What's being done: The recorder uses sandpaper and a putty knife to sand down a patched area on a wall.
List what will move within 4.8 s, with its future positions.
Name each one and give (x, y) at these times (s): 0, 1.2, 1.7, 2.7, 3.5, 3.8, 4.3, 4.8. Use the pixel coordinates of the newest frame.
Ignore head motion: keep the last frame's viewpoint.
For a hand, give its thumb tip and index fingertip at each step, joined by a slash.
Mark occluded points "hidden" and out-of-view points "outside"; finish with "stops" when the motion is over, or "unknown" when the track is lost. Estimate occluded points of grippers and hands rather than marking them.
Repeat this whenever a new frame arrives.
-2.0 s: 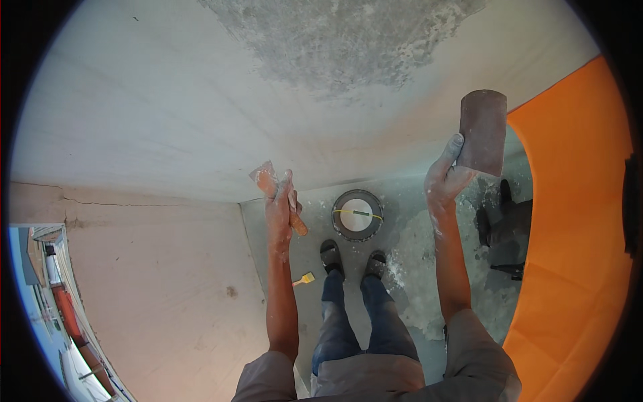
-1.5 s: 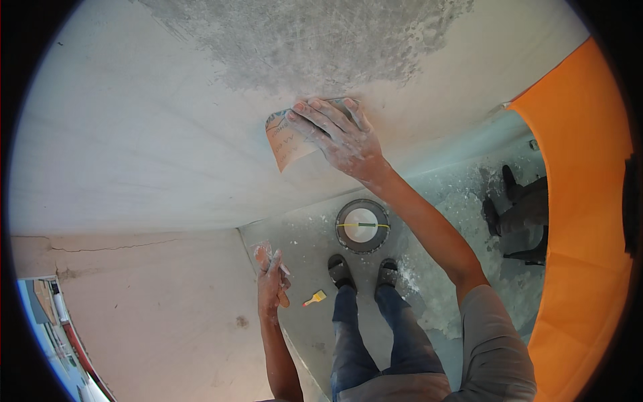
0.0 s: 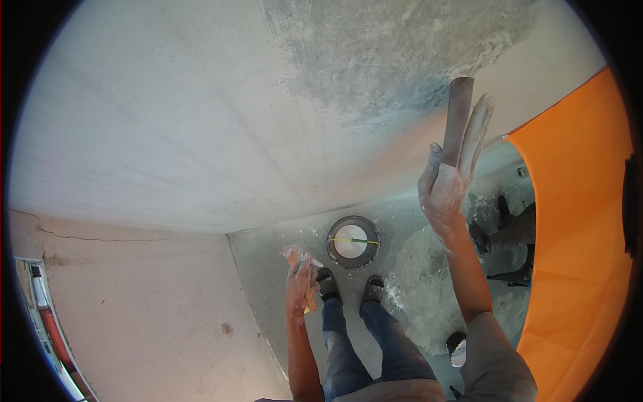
sheet of sandpaper: (458, 121) (450, 62) (391, 132) (338, 127) (305, 135) (411, 75) (441, 79) (343, 125)
putty knife with wooden handle: (301, 275) (306, 281) (308, 285) (323, 286) (307, 288) (298, 286) (312, 292) (310, 305)
left hand: (308, 257)/(309, 264) (313, 264)/(313, 274) (314, 270)/(317, 278) (334, 273)/(336, 287) (319, 276)/(320, 285) (307, 273)/(312, 282) (323, 281)/(327, 285) (320, 294)/(324, 297)
right hand: (427, 140)/(457, 104) (357, 124)/(343, 96) (379, 143)/(355, 142) (350, 129)/(327, 111) (324, 109)/(319, 72) (376, 96)/(372, 58) (375, 109)/(379, 77) (347, 124)/(344, 88)

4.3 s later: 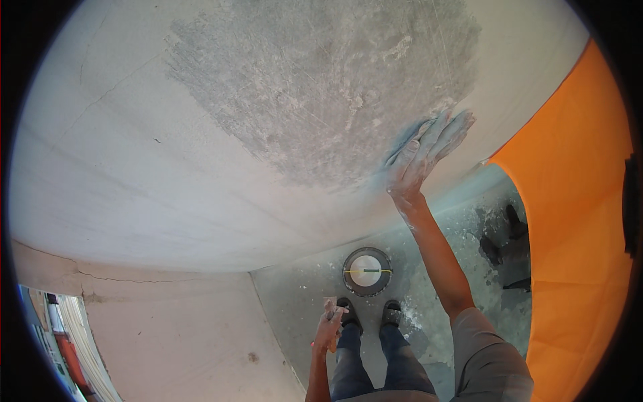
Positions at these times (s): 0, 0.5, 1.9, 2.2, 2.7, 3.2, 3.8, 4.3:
sheet of sandpaper: (420, 139) (342, 192) (365, 163) (352, 193) (389, 148) (411, 93) (362, 195) (365, 270)
putty knife with wooden handle: (332, 321) (330, 332) (320, 338) (319, 315) (328, 309) (325, 303) (316, 312) (320, 313)
left hand: (341, 310)/(345, 313) (339, 322)/(343, 324) (327, 322)/(332, 326) (328, 301)/(332, 306) (340, 291)/(344, 295) (335, 288)/(339, 290) (327, 297)/(332, 300) (333, 301)/(331, 299)
right hand: (367, 172)/(367, 149) (345, 188)/(339, 165) (372, 163)/(366, 134) (367, 185)/(349, 176) (379, 167)/(369, 149) (365, 160)/(352, 142) (377, 195)/(356, 189) (379, 263)/(371, 256)

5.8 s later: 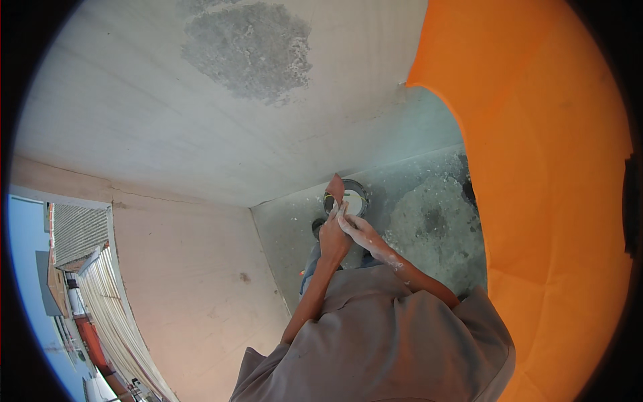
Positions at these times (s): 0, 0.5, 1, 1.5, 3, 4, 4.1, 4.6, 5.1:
sheet of sandpaper: (336, 189) (300, 202) (257, 189) (253, 191) (244, 153) (249, 166) (249, 162) (238, 151) (207, 135)
putty knife with wooden handle: (340, 213) (368, 219) (323, 82) (274, 72) (263, 138) (270, 143) (269, 145) (278, 143) (265, 64)
left hand: (350, 223)/(346, 202) (308, 209)/(303, 200) (252, 185)/(253, 176) (248, 183)/(250, 175) (218, 140)/(232, 130) (216, 162)/(246, 136) (222, 161)/(245, 134) (230, 146)/(235, 132) (228, 133)/(209, 115)
right hand: (343, 220)/(339, 218) (374, 198)/(366, 204) (330, 90)/(333, 85) (278, 75)/(284, 73) (251, 149)/(265, 131) (261, 163)/(277, 140) (261, 162)/(276, 140) (276, 149)/(281, 140) (266, 65)/(280, 67)

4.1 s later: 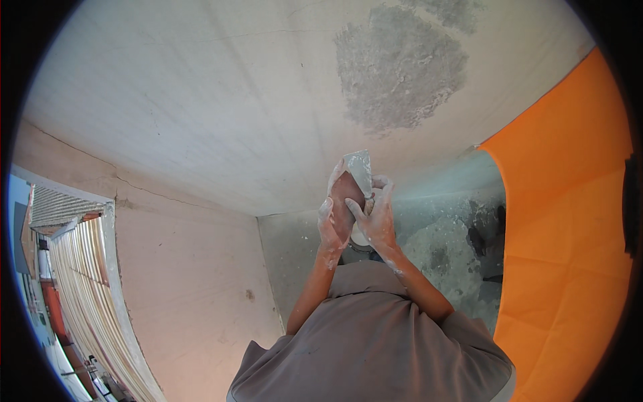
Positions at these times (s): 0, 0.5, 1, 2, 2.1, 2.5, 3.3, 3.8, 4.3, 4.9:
sheet of sandpaper: (345, 201) (333, 183) (306, 156) (314, 127) (307, 128) (328, 129) (354, 36) (366, 3) (424, 89) (384, 73)
putty knife with wooden handle: (365, 183) (375, 184) (414, 100) (384, 60) (403, 82) (446, 156) (464, 146) (457, 150) (459, 156) (447, 114)
left hand: (326, 198)/(344, 165) (328, 177)/(326, 156) (340, 164)/(315, 130) (335, 132)/(319, 103) (334, 130)/(317, 102) (362, 140)/(326, 105) (377, 39)/(335, 8) (417, 29)/outside (433, 93)/(449, 77) (402, 80)/(405, 54)
right hand: (351, 200)/(374, 179) (374, 192)/(376, 180) (422, 105)/(424, 110) (392, 66)/(404, 79) (413, 87)/(415, 106) (447, 157)/(442, 174) (465, 148)/(457, 164) (459, 153)/(455, 164) (460, 159)/(456, 168) (449, 116)/(442, 131)

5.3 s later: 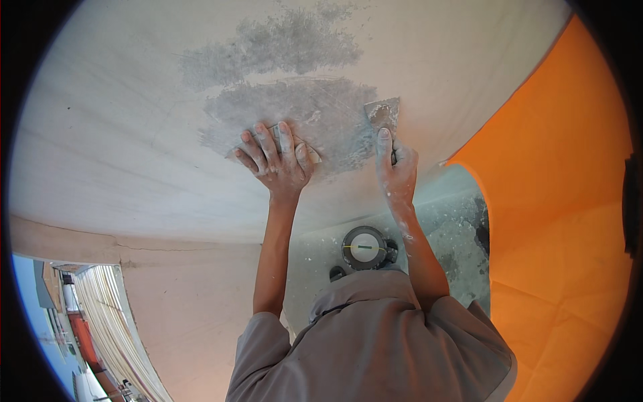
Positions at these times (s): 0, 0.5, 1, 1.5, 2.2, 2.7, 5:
sheet of sandpaper: (276, 149) (203, 137) (189, 140) (239, 169) (160, 8) (169, 77) outside
putty knife with wooden handle: (386, 128) (386, 95) (404, 122) (380, 161) (433, 146) (366, 122) (363, 185)
left hand: (295, 141)/(269, 110) (213, 125)/(162, 111) (195, 129)/(147, 116) (247, 160)/(207, 153) unknown
right hand: (383, 128)/(382, 149) (379, 106)/(386, 138) (401, 124)/(409, 158) (382, 168)/(388, 182) (430, 149)/(428, 175) (362, 121)/(368, 144) (361, 187)/(364, 199)

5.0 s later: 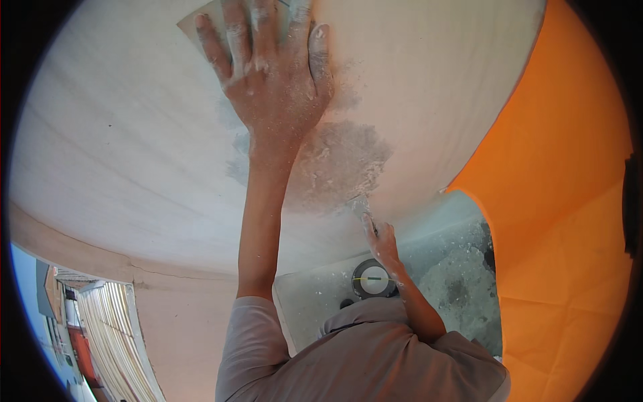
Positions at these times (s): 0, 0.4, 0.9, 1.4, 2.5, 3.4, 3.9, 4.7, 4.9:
sheet of sandpaper: (251, 35) (88, 102) (297, 198) (399, 150) (328, 211) (281, 225) (165, 169) (243, 205) (158, 162)
putty knife with wooden handle: (366, 216) (365, 221) (407, 190) (407, 222) (392, 243) (412, 237) (399, 248) (386, 250) (388, 254)
left hand: (317, 27)/outside (123, 66)/(94, 37) (319, 189)/(293, 175) (411, 162)/(438, 143) (346, 211)/(345, 195) (294, 222)/(286, 210) (172, 160)/(135, 158) (244, 197)/(207, 196) (175, 154)/(132, 156)
right hand: (364, 218)/(367, 229) (366, 224)/(369, 232) (407, 190)/(406, 214) (406, 223)/(404, 240) (398, 243)/(394, 260) (416, 237)/(413, 253) (402, 247)/(400, 263) (388, 249)/(389, 264) (393, 253)/(392, 268)

